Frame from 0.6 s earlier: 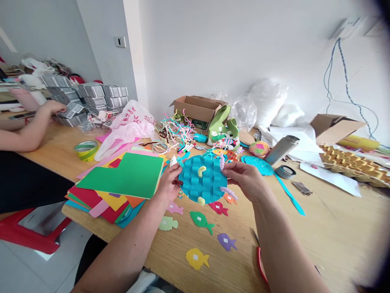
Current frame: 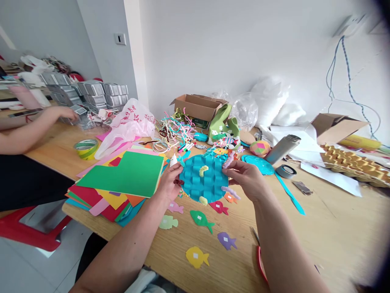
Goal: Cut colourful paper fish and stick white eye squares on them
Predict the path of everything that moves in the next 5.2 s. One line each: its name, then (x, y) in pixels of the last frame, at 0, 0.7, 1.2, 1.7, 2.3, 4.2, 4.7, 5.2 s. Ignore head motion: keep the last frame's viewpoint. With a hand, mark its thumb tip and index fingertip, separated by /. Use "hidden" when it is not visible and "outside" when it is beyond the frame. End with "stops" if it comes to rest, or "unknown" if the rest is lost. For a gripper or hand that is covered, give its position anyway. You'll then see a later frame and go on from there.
blue woven paper disc with pipe cleaners: (205, 178) (204, 179) (200, 170) (215, 205) (207, 211) (203, 189) (203, 187) (202, 182)
left hand: (186, 167)/(182, 165) (186, 167)/(185, 163) (183, 166)/(181, 162) (187, 169)/(196, 171) (197, 184)/(203, 173) unknown
right hand: (221, 169)/(225, 170) (219, 169)/(223, 171) (220, 169)/(219, 165) (226, 176)/(220, 174) (222, 178)/(216, 175) (231, 170)/(229, 171) (223, 177)/(228, 179) (228, 168)/(226, 165)

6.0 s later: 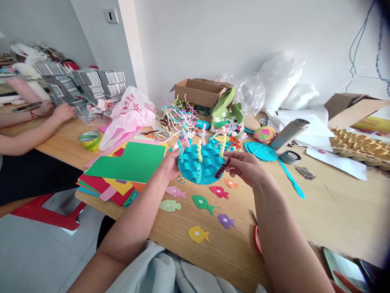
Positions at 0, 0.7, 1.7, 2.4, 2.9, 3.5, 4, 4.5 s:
flat blue paper discs: (261, 151) (261, 151) (261, 151) (261, 151) (261, 151) (256, 148) (254, 148) (250, 145)
left hand: (185, 149)/(189, 143) (191, 162)/(192, 155) (183, 160)/(183, 149) (185, 163)/(189, 152) (186, 163)/(191, 153) (187, 165)/(191, 156) stops
right hand: (224, 158)/(222, 157) (222, 173)/(223, 171) (222, 164)/(221, 164) (267, 161)/(266, 159) (255, 154)/(257, 149) (246, 156)/(247, 152) (246, 155)/(247, 152) (243, 151)/(245, 148)

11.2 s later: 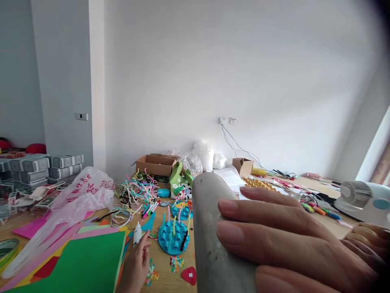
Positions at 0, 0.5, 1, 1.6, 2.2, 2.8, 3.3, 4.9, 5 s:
steel thermos bottle: (219, 232) (210, 240) (213, 192) (214, 184) (216, 192) stops
round thermos lid: hidden hidden hidden (227, 206) (230, 207) (232, 207) hidden (218, 182) (218, 182)

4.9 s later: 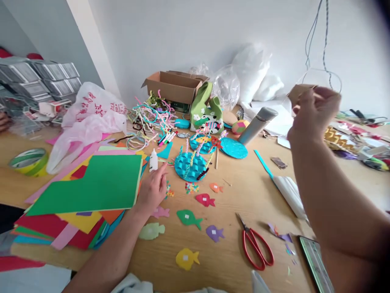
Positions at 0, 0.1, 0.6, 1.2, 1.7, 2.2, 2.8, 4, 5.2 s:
yellow paper fish: (186, 259) (186, 259) (186, 259) (186, 259) (186, 259) (180, 286) (175, 291) (184, 191) (208, 199)
left hand: (164, 176)/(169, 163) (163, 176)/(167, 163) (158, 174)/(161, 160) (158, 174)/(161, 160) (158, 174)/(160, 159) (159, 176)/(163, 159) (162, 178)/(167, 163) (183, 191)/(182, 196) (205, 205)/(202, 205)
right hand: (306, 93)/(313, 89) (291, 106)/(289, 96) unknown

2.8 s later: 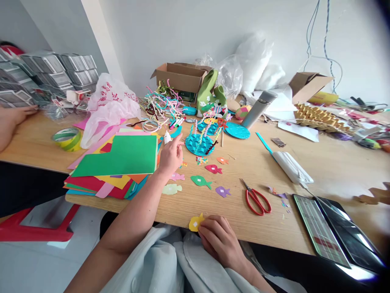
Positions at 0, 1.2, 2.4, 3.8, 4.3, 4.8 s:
yellow paper fish: (196, 223) (198, 156) (218, 162) (212, 157) (214, 160) (214, 161)
left hand: (179, 147)/(184, 135) (198, 154)/(197, 159) (217, 163)/(214, 166) (215, 157)/(213, 156) (217, 158)/(214, 160) (216, 160)/(212, 148)
right hand: (205, 232)/(198, 231) (233, 155)/(234, 157) (218, 161)/(216, 166) (217, 166)/(212, 166) (220, 161)/(216, 164) (220, 161)/(216, 164)

